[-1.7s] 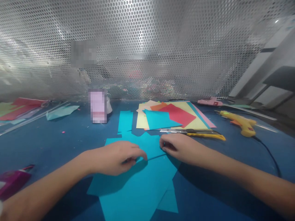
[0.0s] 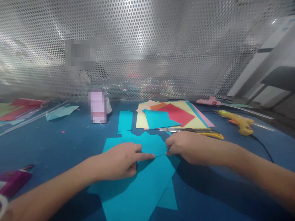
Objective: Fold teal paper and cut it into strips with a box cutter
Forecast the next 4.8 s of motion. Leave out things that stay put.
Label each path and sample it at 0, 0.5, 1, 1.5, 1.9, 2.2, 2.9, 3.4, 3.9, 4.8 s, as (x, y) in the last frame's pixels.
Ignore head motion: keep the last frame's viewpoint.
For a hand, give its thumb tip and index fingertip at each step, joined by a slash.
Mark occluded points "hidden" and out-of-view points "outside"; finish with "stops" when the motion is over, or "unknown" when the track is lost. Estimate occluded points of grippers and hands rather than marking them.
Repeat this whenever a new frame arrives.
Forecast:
yellow and black box cutter: (194, 131) (194, 131) (180, 129) (173, 134) (176, 142) (174, 144) (173, 146) (171, 145) (171, 147) (166, 150)
left hand: (133, 163)/(155, 158) (132, 163)/(155, 158) (146, 158)/(147, 143) (143, 158)/(150, 149) (144, 159)/(147, 154) (147, 161)/(149, 155) (147, 161)/(156, 147) (146, 160)/(152, 150) (145, 160)/(142, 162) (135, 165)/(136, 165)
right hand: (180, 148)/(171, 160) (185, 149)/(178, 162) (188, 132)/(185, 131) (182, 138)/(179, 136) (181, 146)/(168, 145) (181, 146)/(168, 146) (184, 148)/(172, 149) (180, 147)/(169, 149) (181, 151)/(170, 153) (176, 153)/(166, 158)

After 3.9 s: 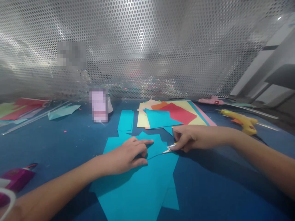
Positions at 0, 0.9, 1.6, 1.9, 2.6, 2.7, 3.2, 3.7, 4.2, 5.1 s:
large teal paper sheet: (137, 182) (135, 183) (134, 183) (134, 183) (133, 184) (132, 184) (132, 185) (133, 185) (132, 185) (133, 183)
yellow and black box cutter: (173, 147) (169, 150) (162, 154) (159, 156) (153, 159) (153, 159) (149, 161) (148, 162) (143, 165) (181, 154)
left hand: (146, 159)/(143, 161) (137, 164)/(138, 165) (125, 164)/(137, 163) (122, 169)/(144, 160) (124, 172)/(148, 152) (124, 172)/(148, 152) (124, 169)/(147, 152) (119, 162)/(147, 153) (118, 161)/(146, 154) (139, 156)/(142, 137)
right hand: (183, 150)/(172, 153) (178, 153)/(168, 157) (174, 157)/(164, 161) (177, 157)/(163, 159) (165, 159)/(152, 165) (165, 160)/(152, 165) (162, 161)/(150, 166) (158, 164)/(148, 167) (156, 166)/(145, 167) (170, 139)/(159, 132)

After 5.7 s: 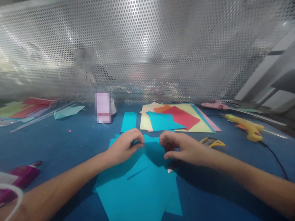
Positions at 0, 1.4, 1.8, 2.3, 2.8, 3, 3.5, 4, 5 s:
large teal paper sheet: (137, 184) (137, 181) (137, 182) (137, 181) (137, 182) (137, 182) (137, 181) (136, 168) (134, 150)
yellow and black box cutter: (205, 145) (185, 143) (203, 144) stops
small teal paper offcut: (154, 149) (164, 120) stops
left hand: (143, 143)/(142, 145) (148, 160)/(141, 139) (148, 160)/(142, 142) (148, 160)/(145, 132) (148, 159)/(148, 132) (149, 160)/(147, 129) (149, 159)/(151, 133) (145, 152)/(142, 126) (140, 176)/(147, 168)
right hand: (164, 157)/(163, 149) (187, 146)/(187, 145) (165, 160)/(166, 149) (163, 150)/(160, 144) (162, 155)/(159, 143) (163, 155)/(160, 147) (162, 152)/(157, 145) (164, 142)/(161, 142) (163, 152)/(153, 151)

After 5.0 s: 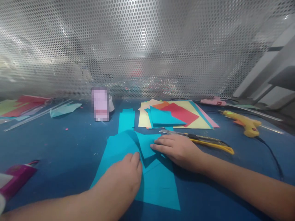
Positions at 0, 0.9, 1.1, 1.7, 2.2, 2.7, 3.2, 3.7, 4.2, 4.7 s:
large teal paper sheet: (131, 147) (137, 146) (140, 143) (138, 154) (138, 156) (138, 157) (138, 157) (140, 157) stops
left hand: (138, 174)/(145, 165) (144, 175)/(141, 148) (142, 175)/(146, 151) (142, 176)/(125, 152) (127, 177)/(127, 155) (126, 177)/(136, 149) (125, 176)/(136, 151) (127, 176)/(138, 156) (139, 173)/(136, 154) (137, 173)/(136, 155)
right hand: (161, 149)/(151, 148) (160, 150)/(150, 148) (162, 140)/(153, 131) (160, 157)/(150, 157) (160, 162)/(148, 161) stops

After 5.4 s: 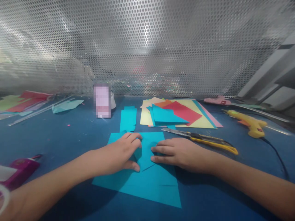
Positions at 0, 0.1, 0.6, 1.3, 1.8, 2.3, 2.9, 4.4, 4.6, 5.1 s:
left hand: (138, 169)/(139, 153) (138, 169)/(140, 153) (142, 162)/(140, 154) (141, 164)/(139, 153) (140, 163)/(138, 148) (144, 164)/(142, 141) (144, 165)/(143, 140) (143, 166)/(146, 140) (149, 162)/(147, 145) (140, 135)/(143, 138)
right hand: (164, 160)/(152, 160) (164, 159)/(151, 160) (164, 160)/(152, 160) (157, 154)/(151, 152) (161, 149)/(155, 148) unknown

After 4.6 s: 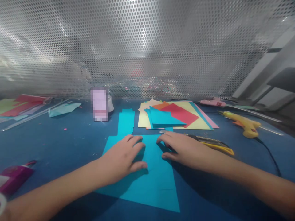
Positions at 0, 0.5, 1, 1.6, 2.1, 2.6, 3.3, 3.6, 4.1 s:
large teal paper sheet: (146, 158) (141, 160) (162, 173) (158, 184) (159, 181) (159, 179) (158, 180) (159, 180) (161, 181)
left hand: (145, 166)/(144, 148) (136, 138)/(140, 141) (158, 167)/(155, 165) (148, 138)/(141, 139) (151, 133)/(143, 134) (150, 130)/(143, 136) (147, 128)/(141, 135) (143, 125)/(139, 131) (153, 138)/(148, 140)
right hand: (165, 155)/(160, 146) (166, 141)/(157, 137) (161, 141)/(157, 150) (152, 156)/(168, 158) (152, 149)/(166, 153) (152, 148)/(164, 152) (151, 149)/(164, 153) (152, 149)/(160, 154) (153, 149)/(161, 155)

